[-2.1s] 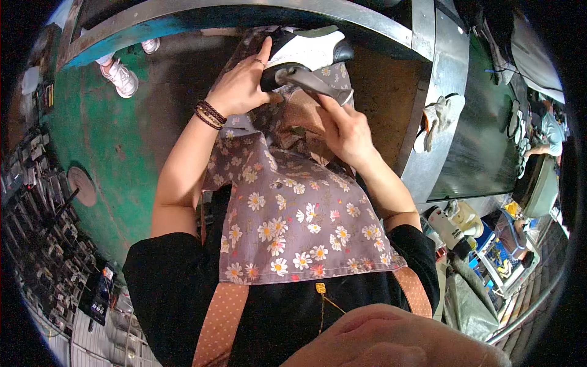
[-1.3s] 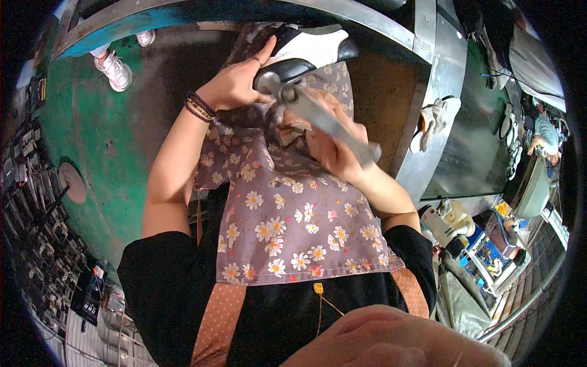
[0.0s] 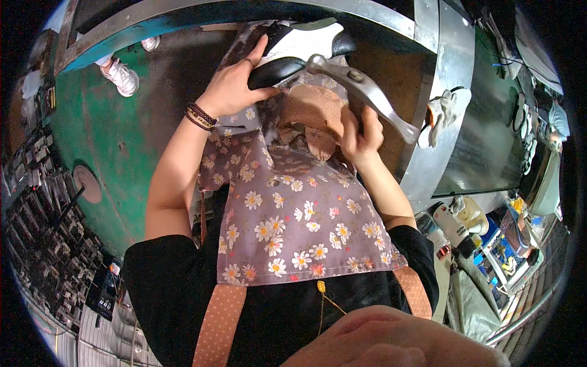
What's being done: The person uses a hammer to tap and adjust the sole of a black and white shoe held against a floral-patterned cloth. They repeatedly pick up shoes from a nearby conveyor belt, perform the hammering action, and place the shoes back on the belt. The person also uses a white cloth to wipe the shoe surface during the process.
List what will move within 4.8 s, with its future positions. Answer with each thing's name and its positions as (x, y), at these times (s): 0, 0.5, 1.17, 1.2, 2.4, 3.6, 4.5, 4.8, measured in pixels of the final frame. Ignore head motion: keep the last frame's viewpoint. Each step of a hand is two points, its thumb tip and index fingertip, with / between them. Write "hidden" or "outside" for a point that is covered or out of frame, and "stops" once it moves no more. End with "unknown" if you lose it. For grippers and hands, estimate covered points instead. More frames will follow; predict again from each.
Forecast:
metal hammer with wooden handle: (361, 92) (314, 84) (319, 90) (327, 94) (422, 89) (328, 89) (362, 71) (313, 94)
black and white shoe: (302, 50) (306, 51) (313, 54) (313, 54) (322, 79) (329, 77) (320, 82) (337, 79)
left hand: (271, 92)/(263, 36) (274, 92)/(268, 35) (268, 96)/(272, 44) (268, 97)/(271, 43) (267, 93)/(274, 62) (269, 93)/(276, 62) (266, 93)/(274, 62) (265, 94)/(267, 64)
right hand: (340, 114)/(342, 94) (321, 110)/(319, 95) (324, 119)/(314, 85) (324, 123)/(314, 88) (378, 113)/(395, 94) (337, 112)/(337, 93) (346, 101)/(352, 78) (321, 124)/(316, 81)

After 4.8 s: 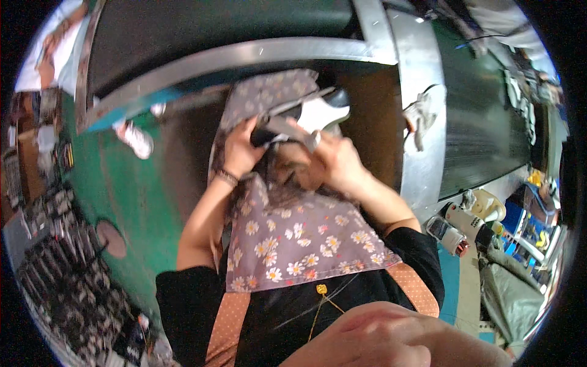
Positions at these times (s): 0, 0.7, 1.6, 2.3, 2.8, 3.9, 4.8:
metal hammer with wooden handle: (292, 133) (287, 120) (299, 122) (304, 123) (299, 125) (298, 111) (315, 121)
black and white shoe: (307, 116) (306, 115) outside outside stops
black and white shoe: hidden outside outside outside outside outside (286, 71)
left hand: (261, 143)/(257, 117) (254, 137)/(251, 111) (210, 47)/(223, 48) outside outside (201, 17)/(211, 12) (265, 122)/(247, 67)
right hand: (306, 156)/(290, 122) (295, 145)/(292, 111) (303, 138)/(305, 128) (303, 136)/(304, 126) (303, 138)/(301, 129) (298, 120)/(302, 112) (316, 138)/(317, 124)

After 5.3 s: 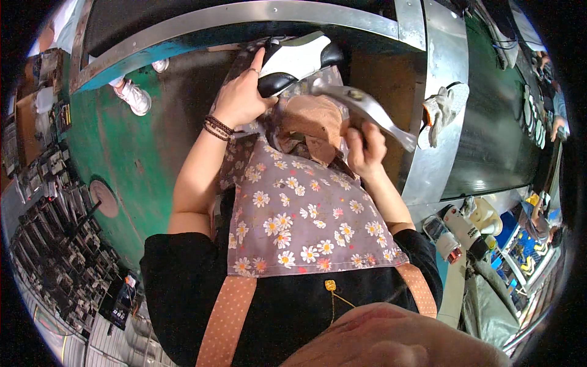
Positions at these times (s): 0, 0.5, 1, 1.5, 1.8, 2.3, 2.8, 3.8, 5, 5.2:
metal hammer with wooden handle: (360, 106) (344, 101) (307, 103) (310, 124) (289, 131) (302, 104) (292, 93) (318, 80) (294, 83) (288, 94)
black and white shoe: (297, 62) (297, 63) (293, 67) (304, 66) (299, 65) (304, 64) (299, 67) (317, 75) stops
left hand: (272, 97)/(258, 47) (280, 100)/(263, 49) (278, 107)/(271, 55) (275, 103)/(280, 53) (267, 108)/(277, 56) (266, 114)/(260, 59) (257, 96)/(252, 50) (262, 83)/(260, 53) (273, 104)/(270, 74) (274, 103)/(270, 74)
right hand: (352, 128)/(355, 115) (331, 124)/(328, 109) (318, 128)/(306, 100) (319, 137)/(301, 110) (308, 144)/(284, 120) (307, 124)/(302, 100) (298, 112)/(299, 92) (319, 106)/(323, 92) (309, 108)/(298, 77) (307, 118)/(292, 87)

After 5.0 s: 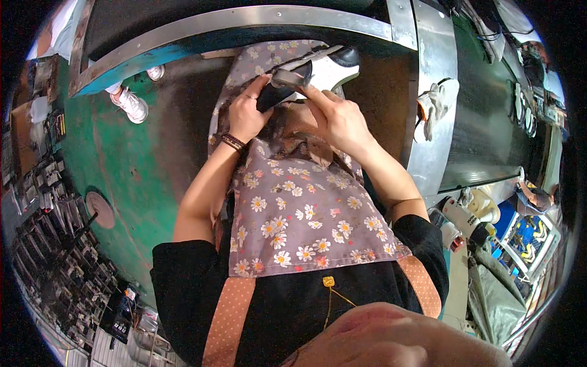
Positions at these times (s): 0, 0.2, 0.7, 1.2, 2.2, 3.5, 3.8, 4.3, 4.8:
metal hammer with wooden handle: (293, 83) (289, 94) (301, 103) (337, 71) (272, 95) (355, 80) (306, 78) (302, 76) (302, 80)
black and white shoe: (314, 74) (314, 75) (316, 74) (318, 79) (367, 84) (356, 60) outside outside hidden
left hand: (271, 107)/(268, 77) (272, 106)/(268, 77) (270, 105)/(268, 73) (266, 104)/(266, 75) (266, 101)/(261, 77) (234, 93)/(237, 72) (214, 10)/(231, 5) outside unknown
right hand: (309, 108)/(298, 78) (307, 118)/(292, 86) (315, 126)/(307, 95) (331, 100)/(331, 77) (294, 117)/(280, 82) (344, 98)/(350, 84) (309, 92)/(311, 80) (308, 92)/(309, 80) (306, 92)/(305, 84)

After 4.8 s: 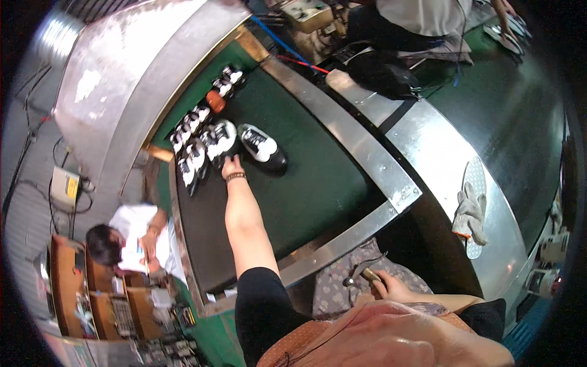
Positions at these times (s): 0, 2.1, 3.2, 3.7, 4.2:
metal hammer with wooden handle: (369, 273) (483, 235) (500, 265) stops
black and white shoe: (225, 140) (219, 181) stops
black and white shoe: (262, 147) (346, 303) (348, 308) stops
left hand: (228, 153)/(230, 153) (346, 318)/(326, 286) unknown
right hand: (374, 282)/(373, 274) (487, 243)/(492, 227) (450, 240)/(449, 234) (449, 245)/(449, 240) (432, 255)/(431, 250)

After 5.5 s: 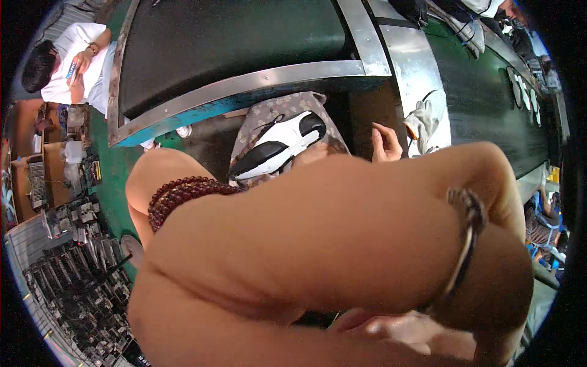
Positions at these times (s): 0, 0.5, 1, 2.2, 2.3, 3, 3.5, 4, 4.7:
metal hammer with wooden handle: (430, 178) (430, 178) (430, 178) (430, 178) (430, 178) (430, 178) (435, 165) (432, 140) (315, 161)
black and white shoe: (279, 145) (279, 145) (279, 145) (279, 145) (279, 145) (279, 145) (286, 145) (288, 142) (292, 138)
left hand: (415, 334)/(410, 314) (368, 315)/(390, 308) (357, 151)/(420, 178) (382, 317)/(436, 149) (392, 322)/(446, 157) (293, 120)/(286, 84) (260, 133)/(256, 135) (277, 166)/(262, 142) (274, 176)/(265, 135)
right hand: (376, 130)/(375, 125) (366, 129)/(365, 124) (361, 132)/(361, 125) (356, 139)/(354, 133) (356, 140)/(355, 133) (357, 141)/(356, 135) (437, 165)/(442, 161) (421, 162)/(432, 152) (314, 183)/(299, 171)

